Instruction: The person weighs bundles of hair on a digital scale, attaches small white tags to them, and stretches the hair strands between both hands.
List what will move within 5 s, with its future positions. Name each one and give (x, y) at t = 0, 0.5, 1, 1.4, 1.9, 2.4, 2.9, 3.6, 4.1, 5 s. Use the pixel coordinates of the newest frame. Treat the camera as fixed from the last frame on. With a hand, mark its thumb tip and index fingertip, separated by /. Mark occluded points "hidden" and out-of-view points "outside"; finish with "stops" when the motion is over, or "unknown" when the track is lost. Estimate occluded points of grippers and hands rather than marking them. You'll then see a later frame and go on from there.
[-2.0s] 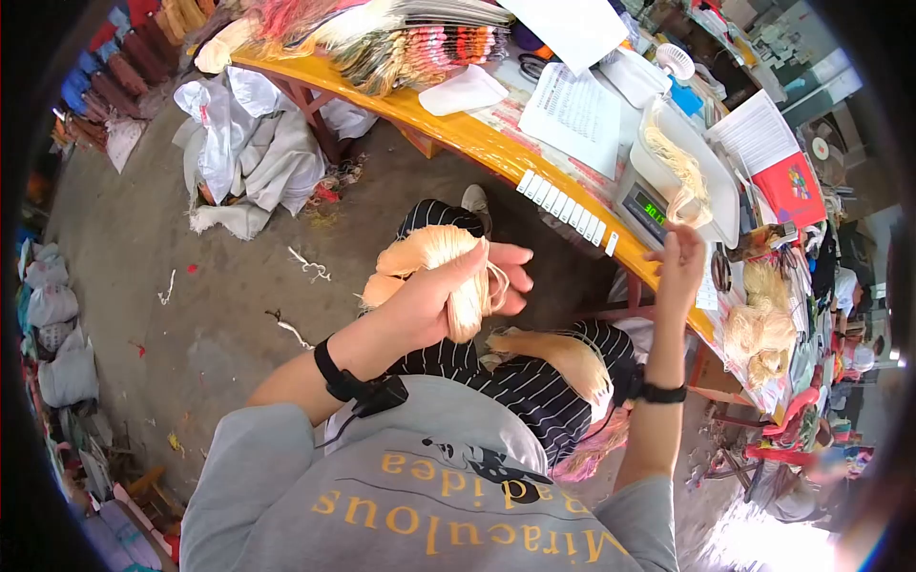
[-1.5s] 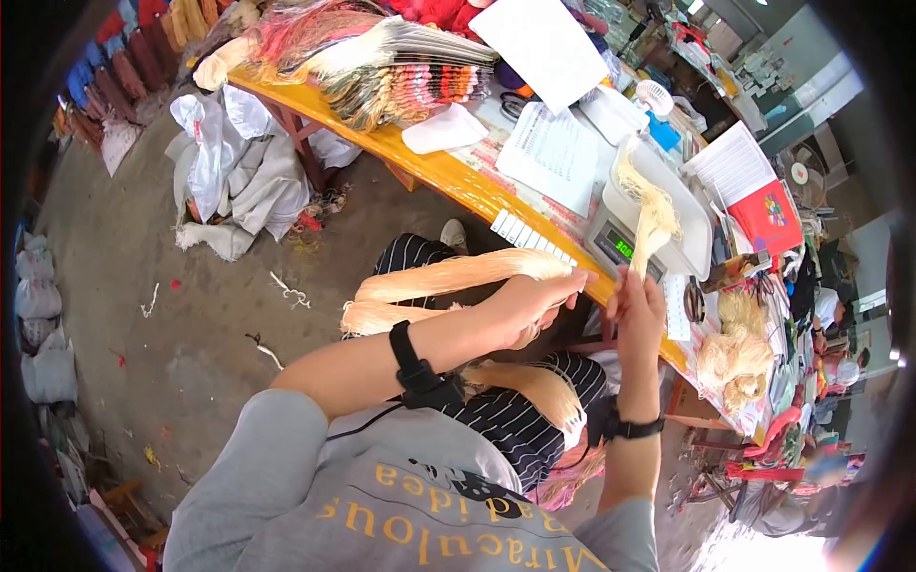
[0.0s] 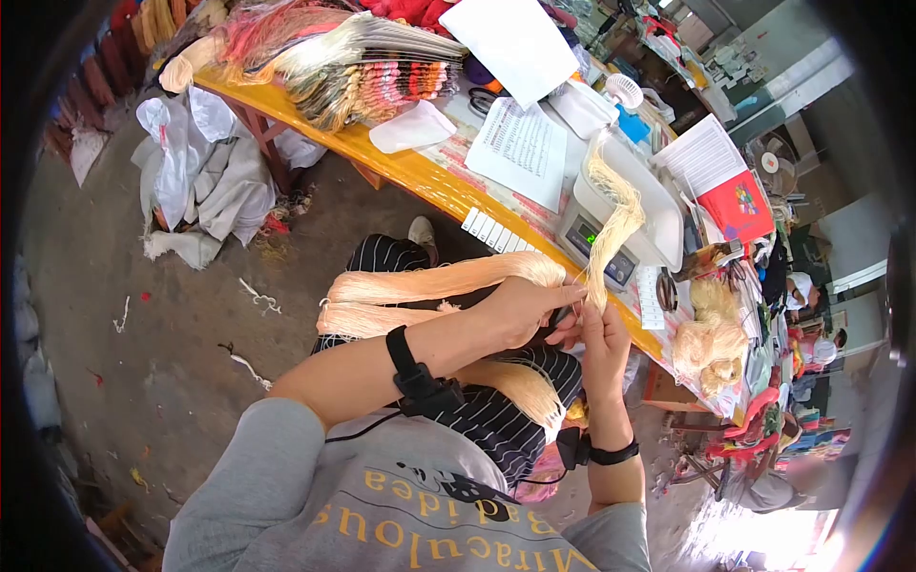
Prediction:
large peach hair bundle: (458, 279) (365, 250) (217, 253) (408, 274) (376, 296) (417, 293) (431, 311) (466, 351) (465, 364) (461, 363)
small blond hair bundle: (618, 222) (649, 207) (625, 204) (625, 211) (625, 211) (625, 211) (634, 216) (560, 410) (560, 401) (572, 407)
small white tag: (556, 276) (556, 276) (556, 276) (556, 276) (537, 303) (515, 310) (518, 330) (522, 395) (540, 381) (534, 397)
left hand: (583, 283)/(583, 296) (347, 159)/(354, 151) (230, 188)/(246, 182) (432, 241)/(443, 261) (507, 293)/(509, 293) (506, 301)/(495, 320) (509, 336)/(508, 333) (526, 398)/(525, 387) (522, 395)/(542, 373) (532, 399)/(537, 395)
right hand: (593, 305)/(574, 307) (730, 205)/(719, 199) (623, 264)/(624, 259) (568, 293)/(561, 294) (547, 314)/(540, 317) (587, 311)/(592, 295) (605, 271)/(613, 263) (526, 416)/(531, 426) (541, 396)/(532, 417) (549, 400)/(536, 409)

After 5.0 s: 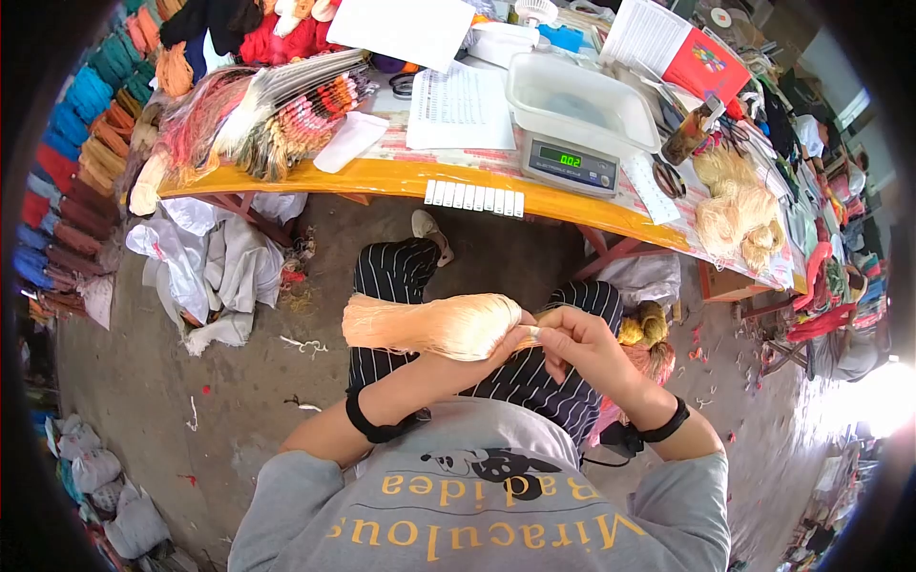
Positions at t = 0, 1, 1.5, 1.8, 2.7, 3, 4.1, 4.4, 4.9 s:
large peach hair bundle: (441, 325) (385, 280) (416, 314) (414, 313) (414, 307) (401, 335) (267, 349) (327, 328) (300, 325)
small blond hair bundle: (530, 329) (539, 318) (566, 330) (561, 328) hidden hidden hidden hidden hidden
small blond hair bundle: hidden hidden hidden hidden (497, 323) (499, 347) (625, 98) (642, 25) (567, 94)
left hand: (526, 336)/(533, 330) (402, 258)/(416, 257) (473, 310)/(485, 329) (477, 308)/(489, 328) (461, 297)/(483, 297) (382, 324)/(389, 333) (297, 276)/(335, 288) (327, 286)/(361, 302) (332, 292)/(367, 300)
right hand: (544, 331)/(539, 345) (688, 398)/(690, 395) (601, 354)/(603, 346) (595, 363)/(597, 357) (519, 345)/(504, 353) (569, 351)/(563, 364) unknown

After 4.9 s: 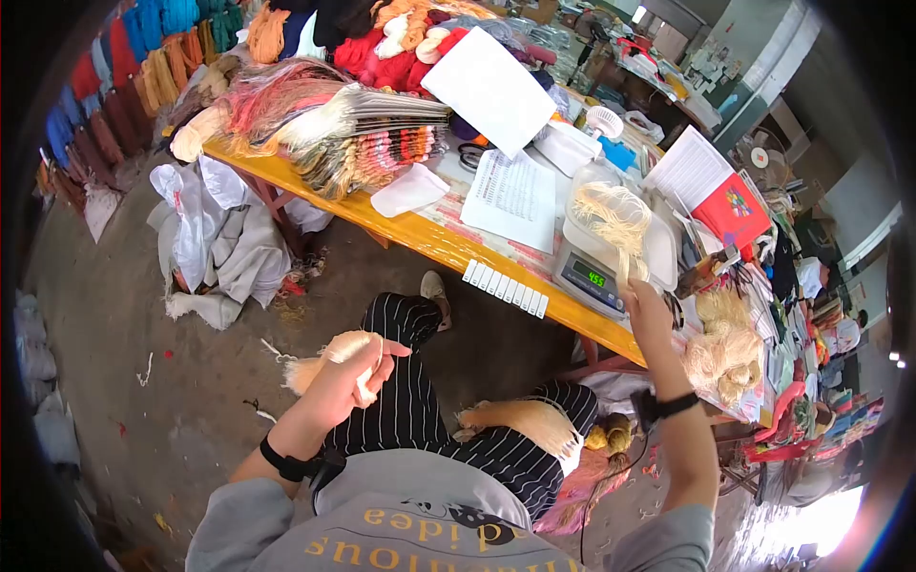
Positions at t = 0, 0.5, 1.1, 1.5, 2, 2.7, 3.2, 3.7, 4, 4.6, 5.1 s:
large peach hair bundle: (336, 357) (429, 384) (414, 374) (400, 376) (369, 371) (308, 413) (327, 366) (394, 364) (404, 360) (427, 369) (429, 364)
small white tag: (541, 306) (541, 306) (541, 306) (541, 306) (541, 306) (541, 306) (541, 306) (541, 306) (545, 311) (512, 383) (524, 343)
left hand: (380, 340)/(405, 357) (502, 384)/(521, 383) (461, 357)/(491, 351) (457, 361)/(489, 363) (390, 381)/(391, 395) (301, 362)/(303, 370) (322, 340)/(328, 354) (435, 354)/(463, 375) (469, 359)/(483, 374) (506, 382)/(505, 378) (490, 350)/(520, 350)
right hand: (630, 295)/(631, 289) (492, 403)/(488, 397) (510, 397)/(496, 405) (485, 400)/(477, 400) (520, 346)/(513, 357) (806, 161)/(795, 155) (636, 299)/(640, 293) (549, 320)/(542, 323) (549, 324)/(548, 329) (531, 385)/(527, 374) (498, 386)/(494, 385)

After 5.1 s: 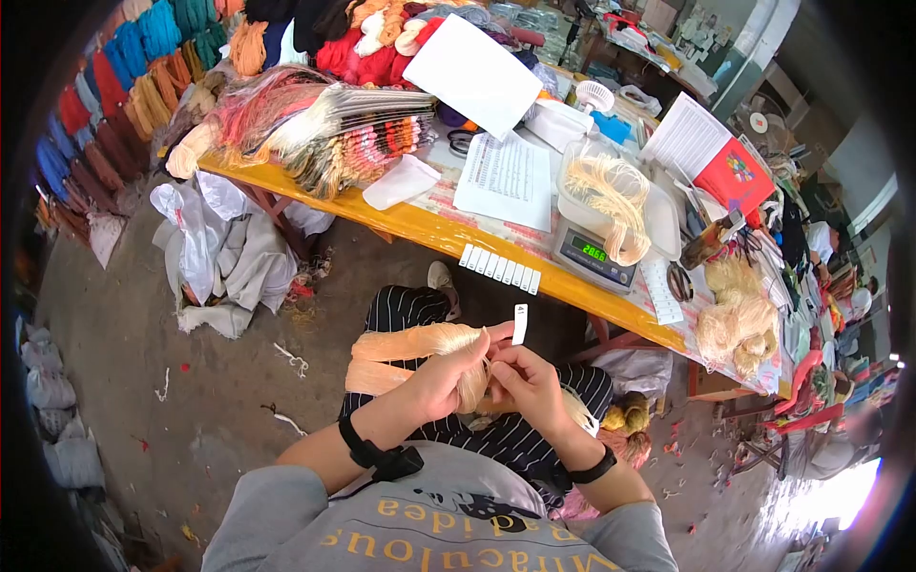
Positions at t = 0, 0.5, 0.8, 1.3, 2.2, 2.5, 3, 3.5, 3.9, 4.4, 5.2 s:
large peach hair bundle: (422, 350) (425, 353) (411, 343) (420, 376) (440, 384) (440, 387) (460, 397) (463, 401) (466, 400) (384, 329) (391, 357)
small blond hair bundle: (613, 200) (613, 200) (613, 200) (616, 199) (545, 408) (540, 425) (556, 416) (559, 424) (555, 425) (542, 377) (555, 406)
small white tag: (520, 323) (527, 328) (503, 310) (534, 412) (547, 436) (558, 407) (552, 416) (557, 423) (552, 422) hidden hidden
left hand: (482, 331)/(516, 331) (486, 334)/(519, 334) (477, 328)/(500, 316) (493, 421)/(522, 415) (540, 425)/(542, 425) (544, 406)/(553, 395) (538, 425)/(548, 411) (544, 424)/(551, 416) (541, 424)/(555, 412) (411, 313)/(430, 307) (399, 332)/(415, 342)
right hand: (495, 369)/(491, 368) (504, 365)/(498, 369) (515, 374)/(511, 377) (609, 269)/(620, 251) (553, 407)/(546, 419) (550, 416)/(543, 424) (557, 423)/(559, 417) (567, 425)/(562, 429) (563, 423)/(553, 434) (676, 447)/(665, 451) (596, 433)/(589, 427)

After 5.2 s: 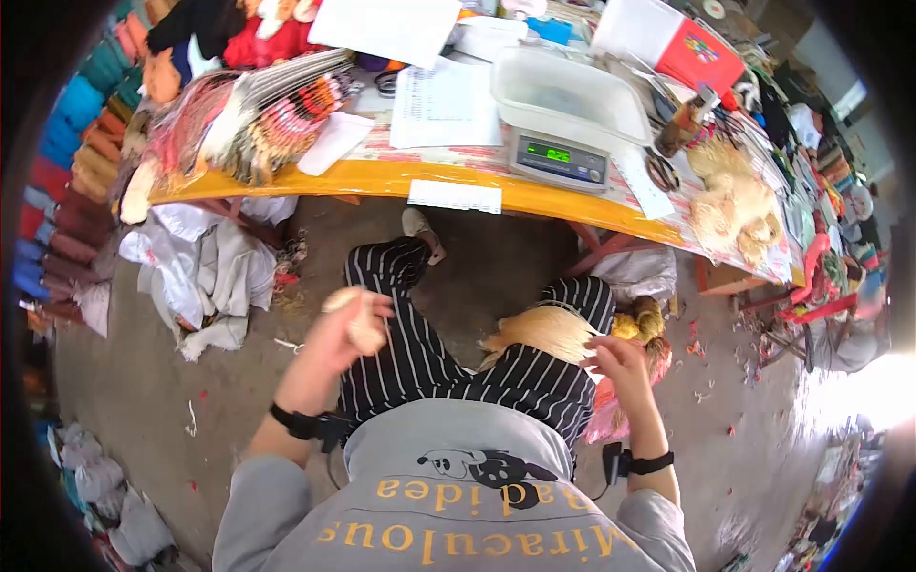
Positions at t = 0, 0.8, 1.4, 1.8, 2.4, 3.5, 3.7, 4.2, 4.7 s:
large peach hair bundle: (358, 320) (390, 320) (259, 328) (208, 355) (352, 339) (348, 308) (367, 328) (353, 322) (367, 287)
small blond hair bundle: hidden (462, 348) (556, 327) (636, 246) (633, 15) (537, 94) stops
left hand: (358, 292)/(378, 298) (446, 321)/(474, 313) (170, 317)/(169, 324) (221, 307)/(228, 306) (379, 355)/(374, 351) (387, 285)/(411, 279) (419, 294)/(458, 288) (399, 276)/(440, 283) (473, 216)/(502, 222)
right hand: (600, 353)/(591, 347) (490, 368)/(479, 381) (723, 307)/(715, 318) (779, 163)/(760, 181) unknown

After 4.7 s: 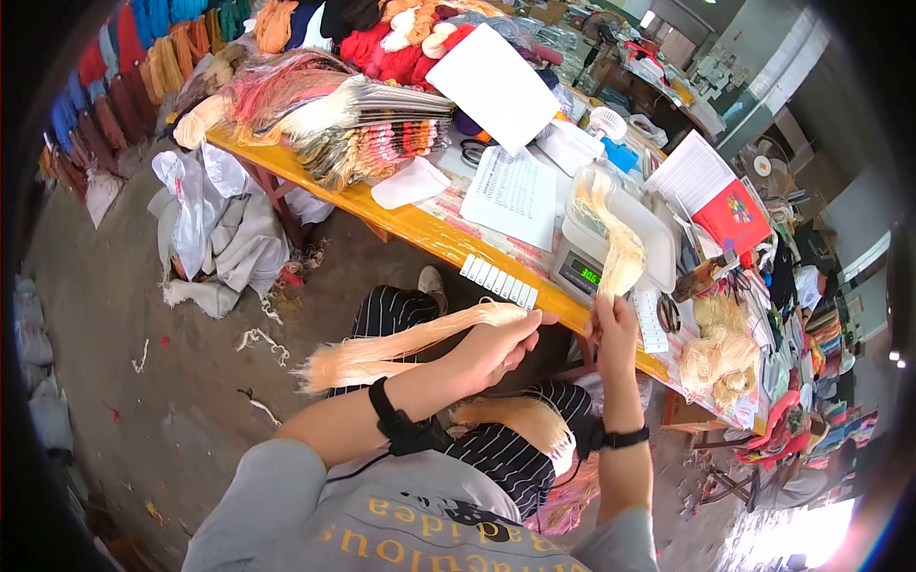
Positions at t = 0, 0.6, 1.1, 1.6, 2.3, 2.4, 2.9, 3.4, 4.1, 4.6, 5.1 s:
large peach hair bundle: (422, 337) (437, 332) (441, 333) (292, 299) (326, 331) (380, 318) (382, 355) (418, 360) (427, 388) (434, 389) (446, 393)
small blond hair bundle: (618, 243) (610, 261) (607, 257) (654, 245) (616, 234) (616, 234) (616, 234) (616, 234) (544, 322) (525, 417) (534, 429)
small white tag: (531, 299) (531, 299) (531, 299) (531, 299) (531, 299) (531, 299) (519, 314) (504, 382) (513, 459) (537, 415) (531, 435)
left hand: (536, 315)/(553, 327) (562, 321)/(565, 326) (562, 322)/(566, 329) (249, 259)/(252, 246) (378, 285)/(409, 298) (407, 297)/(436, 314) (471, 357)/(480, 346) (494, 384)/(495, 377) (513, 449)/(507, 453) (527, 426)/(539, 409) (521, 440)/(524, 433)
right hand: (601, 299)/(594, 307) (578, 337)/(565, 345) (580, 339)/(566, 343) (724, 227)/(717, 227) (592, 318)/(594, 310) (556, 325)/(550, 323) (524, 330)/(522, 334) (571, 344)/(580, 324) (515, 439)/(519, 447) (536, 426)/(529, 440) (539, 441)/(543, 436)

